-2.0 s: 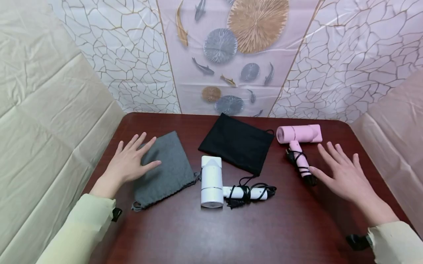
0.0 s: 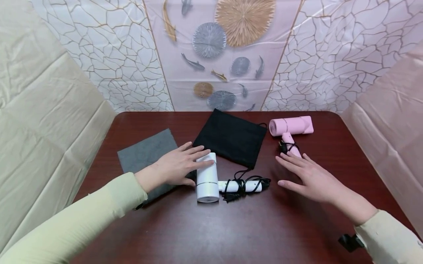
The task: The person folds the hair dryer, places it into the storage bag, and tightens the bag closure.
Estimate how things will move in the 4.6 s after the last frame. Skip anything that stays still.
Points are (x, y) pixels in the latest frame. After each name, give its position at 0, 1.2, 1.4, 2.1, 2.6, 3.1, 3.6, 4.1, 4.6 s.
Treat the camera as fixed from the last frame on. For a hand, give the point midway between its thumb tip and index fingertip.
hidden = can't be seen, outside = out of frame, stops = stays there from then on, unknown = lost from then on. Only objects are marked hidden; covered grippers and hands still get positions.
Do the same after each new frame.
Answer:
white folding hair dryer with black cord: (214, 183) (215, 191) (215, 194) (216, 194) (220, 198) (222, 199) (223, 188) (224, 183) (223, 181)
left hand: (208, 173) (209, 185) (210, 189) (213, 194) (219, 201) (221, 202) (223, 193) (224, 189) (221, 188)
right hand: (280, 170) (280, 177) (279, 176) (277, 176) (275, 177) (274, 175) (268, 164) (259, 153) (253, 151)

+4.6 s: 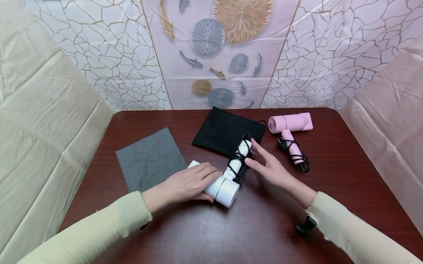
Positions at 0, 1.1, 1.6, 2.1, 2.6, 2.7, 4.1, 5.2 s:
white folding hair dryer with black cord: (223, 179) (223, 177) (222, 176) (222, 176) (221, 175) (221, 175) (218, 176) (215, 176)
right hand: (253, 149) (240, 141) (233, 137) (230, 138) (228, 138) (228, 138) (216, 143) (214, 151)

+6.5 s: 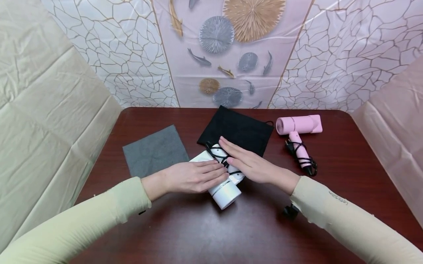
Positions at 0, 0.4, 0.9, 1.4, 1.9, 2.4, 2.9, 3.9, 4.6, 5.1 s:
white folding hair dryer with black cord: (219, 175) (222, 179) (226, 175) (226, 175) (223, 176) (222, 176) (225, 176) (226, 176) (220, 178) (209, 181)
gray drawstring storage bag: (157, 159) (157, 159) (157, 159) (157, 159) (157, 159) (157, 159) (158, 160) (160, 162) (167, 159) (166, 160)
left hand: (224, 177) (227, 182) (231, 179) (230, 181) (204, 169) (181, 177) (176, 185) (173, 168) (182, 158) (186, 159)
right hand: (227, 150) (245, 155) (252, 162) (251, 176) (239, 186) (232, 188) (238, 187) (240, 183) (236, 186) (225, 188)

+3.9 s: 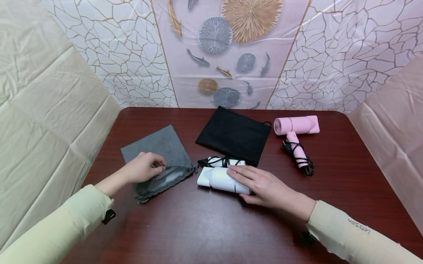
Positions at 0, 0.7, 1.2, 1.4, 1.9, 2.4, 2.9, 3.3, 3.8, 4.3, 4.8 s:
white folding hair dryer with black cord: (223, 175) (218, 177) (207, 180) (206, 180) (203, 176) (201, 172) (197, 171) (196, 172) (195, 172) (194, 172) (194, 169)
left hand: (171, 168) (181, 157) (184, 159) (185, 159) (186, 159) (189, 157) (191, 154) stops
right hand: (238, 182) (234, 185) (223, 187) (221, 186) (219, 183) (216, 181) (211, 182) (207, 182) (204, 183) (201, 184) (202, 180)

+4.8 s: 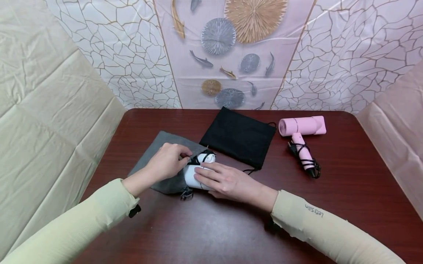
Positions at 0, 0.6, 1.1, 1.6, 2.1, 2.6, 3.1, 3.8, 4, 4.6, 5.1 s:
left hand: (196, 156) (196, 153) (198, 153) (197, 158) (199, 160) (198, 159) (199, 158) (201, 153) (202, 154) (201, 157) (204, 160)
right hand: (206, 182) (200, 189) (200, 193) (202, 190) (200, 185) (203, 187) (211, 184) (205, 176) (204, 175) (213, 174) (208, 161)

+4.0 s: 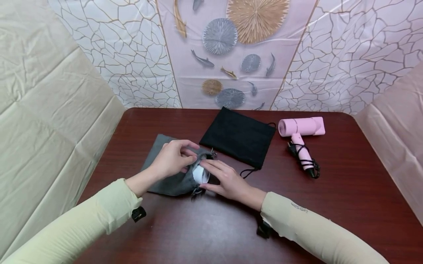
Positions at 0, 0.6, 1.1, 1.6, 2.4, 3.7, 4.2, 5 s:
white folding hair dryer with black cord: (200, 174) (198, 177) (198, 177) (198, 177) hidden hidden hidden (183, 173)
gray drawstring storage bag: (171, 166) (170, 166) (170, 165) (169, 164) (171, 163) (184, 150) stops
left hand: (202, 153) (202, 157) (204, 159) (205, 163) (201, 197) (180, 186) (177, 186) (161, 175)
right hand: (204, 174) (213, 173) (208, 160) (206, 160) (214, 156) (223, 164) (223, 165) (227, 160)

